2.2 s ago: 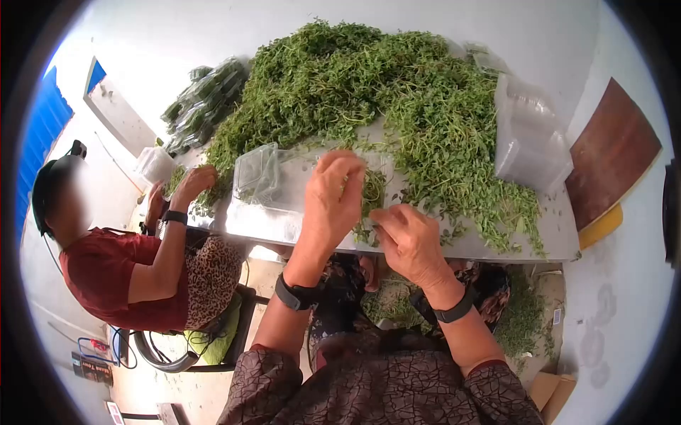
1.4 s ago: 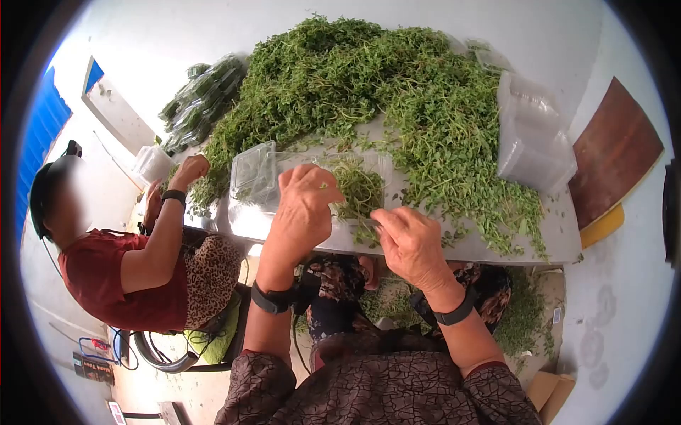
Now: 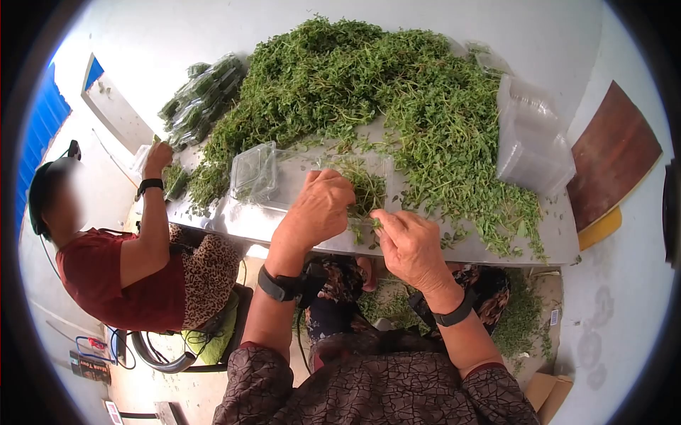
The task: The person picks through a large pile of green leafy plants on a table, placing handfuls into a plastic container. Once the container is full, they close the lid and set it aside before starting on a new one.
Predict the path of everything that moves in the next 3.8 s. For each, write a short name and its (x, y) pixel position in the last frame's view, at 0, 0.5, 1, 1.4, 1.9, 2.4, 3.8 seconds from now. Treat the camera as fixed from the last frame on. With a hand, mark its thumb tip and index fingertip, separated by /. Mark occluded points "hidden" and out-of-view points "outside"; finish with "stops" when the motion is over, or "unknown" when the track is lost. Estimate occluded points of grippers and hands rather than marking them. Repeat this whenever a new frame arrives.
left hand: (333, 204)/(348, 202) (350, 223)/(354, 208) (349, 229)/(361, 214) (350, 227)/(357, 221) (352, 228)/(354, 225) (351, 227)/(352, 226) (347, 237)/(346, 214)
right hand: (382, 229)/(377, 214) (384, 230)/(378, 212) (383, 233)/(374, 212) (360, 216)/(370, 208) (359, 187)/(361, 180) (368, 190)/(367, 183) (356, 188)/(351, 181)

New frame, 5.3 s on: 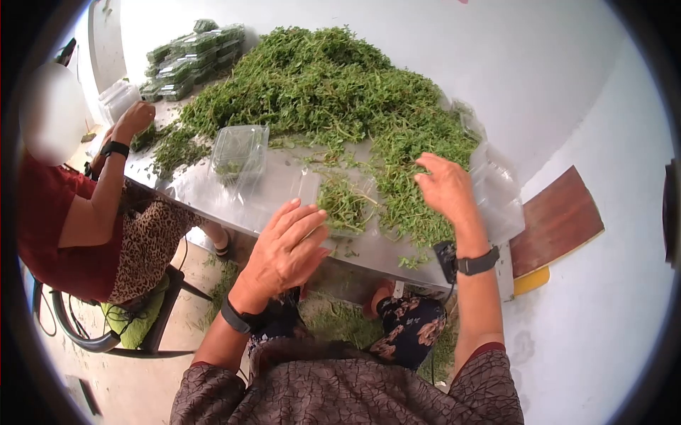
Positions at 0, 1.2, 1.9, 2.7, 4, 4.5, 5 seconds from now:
left hand: (320, 250)/(325, 231) (301, 287)/(298, 286) (315, 284)/(310, 281) (326, 287)/(333, 276) (329, 259)/(338, 232) (338, 231)/(347, 208) (343, 227)/(341, 203)
right hand: (418, 175)/(419, 163) (421, 159)/(417, 163) (426, 177)/(439, 169) (444, 161)/(447, 158) (379, 235)/(381, 224) (408, 219)/(404, 218) (361, 216)/(363, 209)

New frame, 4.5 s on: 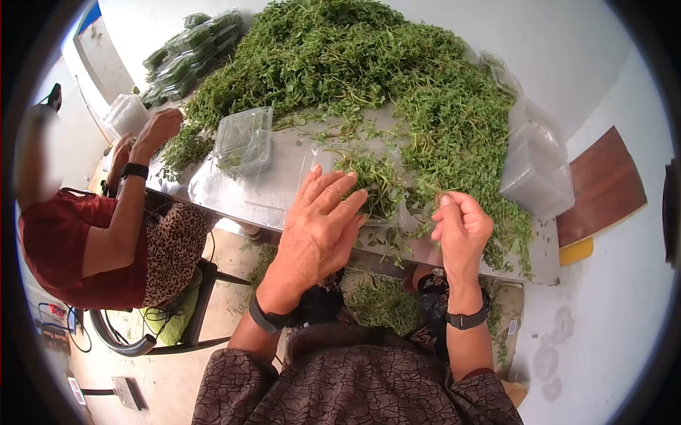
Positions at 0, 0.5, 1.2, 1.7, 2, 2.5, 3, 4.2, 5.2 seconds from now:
right hand: (440, 199)/(434, 196) (381, 201)/(382, 192) (398, 193)/(394, 194) (414, 259)/(415, 242) (408, 252)/(407, 216) (369, 208)/(370, 182) (364, 181)/(366, 166) (356, 162)/(350, 154) (357, 161)/(349, 153)

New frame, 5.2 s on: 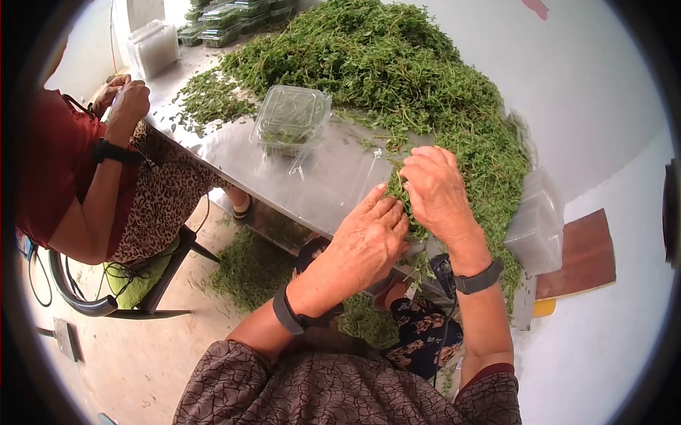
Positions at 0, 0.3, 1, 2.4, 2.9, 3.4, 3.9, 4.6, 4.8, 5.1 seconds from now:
open clear clamshell container of greens: (402, 195) (402, 195) (402, 195) (402, 195) (402, 195) (402, 195) (412, 202) (412, 210) (409, 204) (409, 204)
left hand: (400, 245)/(404, 216) (400, 245)/(404, 216) (388, 239)/(406, 211) (391, 251)/(406, 242) (390, 250)/(406, 243) (370, 244)/(391, 236) (377, 236)/(398, 224) (360, 226)/(380, 227) (361, 223)/(381, 223) (359, 226)/(383, 218)
right hand: (411, 183)/(408, 172) (417, 179)/(413, 175) (457, 282)/(458, 276) (469, 215)/(463, 200) (504, 204)/(504, 184) (460, 215)/(462, 192) (448, 242)/(447, 224) (452, 203)/(451, 185) (482, 202)/(478, 195) (477, 211)/(487, 191)

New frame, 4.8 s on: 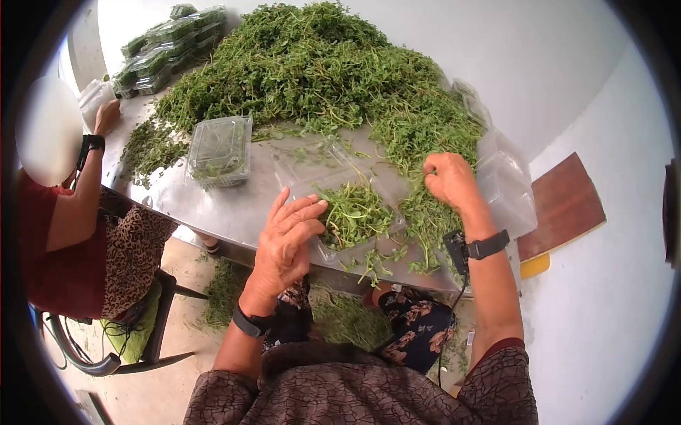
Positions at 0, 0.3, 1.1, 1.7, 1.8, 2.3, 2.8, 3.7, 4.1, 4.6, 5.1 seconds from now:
small bunch of green sprigs: hidden (434, 179) (358, 192) hidden hidden hidden hidden hidden hidden hidden hidden
handful of leafy green sprigs: hidden hidden hidden hidden hidden hidden hidden (413, 167) (350, 199) (343, 205) hidden
left hand: (301, 235)/(317, 231) (299, 238)/(319, 225) (296, 229)/(310, 210) (298, 231)/(310, 208) (299, 231)/(311, 211) (300, 231)/(310, 214) (301, 232)/(310, 215) (302, 234)/(310, 217) (299, 231)/(303, 209) (320, 245)/(311, 207) (324, 222)/(311, 168)
right hand: (431, 181)/(426, 174) (428, 191)/(435, 168) (380, 190)/(375, 168) (439, 199)/(443, 179) (442, 202)/(446, 182) (451, 194)/(451, 186) (444, 174)/(439, 164) (416, 167)/(419, 163) (373, 202)/(368, 180) (374, 216)/(375, 185) (363, 234)/(367, 216)

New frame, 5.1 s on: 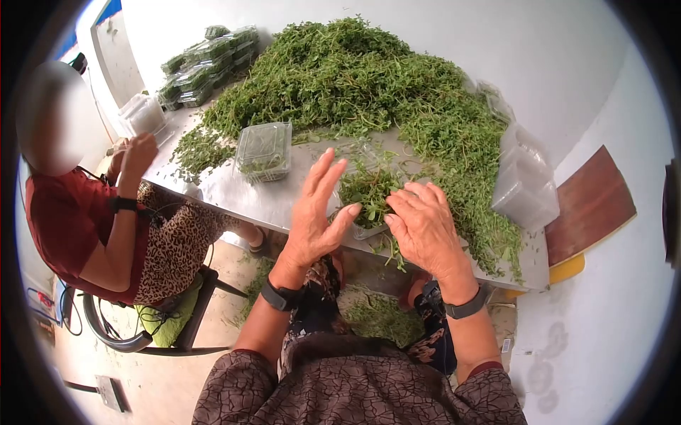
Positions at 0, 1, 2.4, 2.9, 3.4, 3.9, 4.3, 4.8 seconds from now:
left hand: (352, 205)/(340, 159) (346, 237)/(340, 204) (384, 202)/(386, 187) (395, 218)/(394, 184) (376, 219)/(388, 199) (392, 224)/(387, 214) (391, 222)/(387, 210) (392, 225)/(390, 208)
right hand: (388, 218)/(392, 202) (394, 223)/(393, 191) (387, 229)/(387, 207) (417, 234)/(417, 213) (399, 242)/(398, 221) (423, 194)/(417, 178) (432, 191)/(435, 192) (425, 200)/(423, 191)

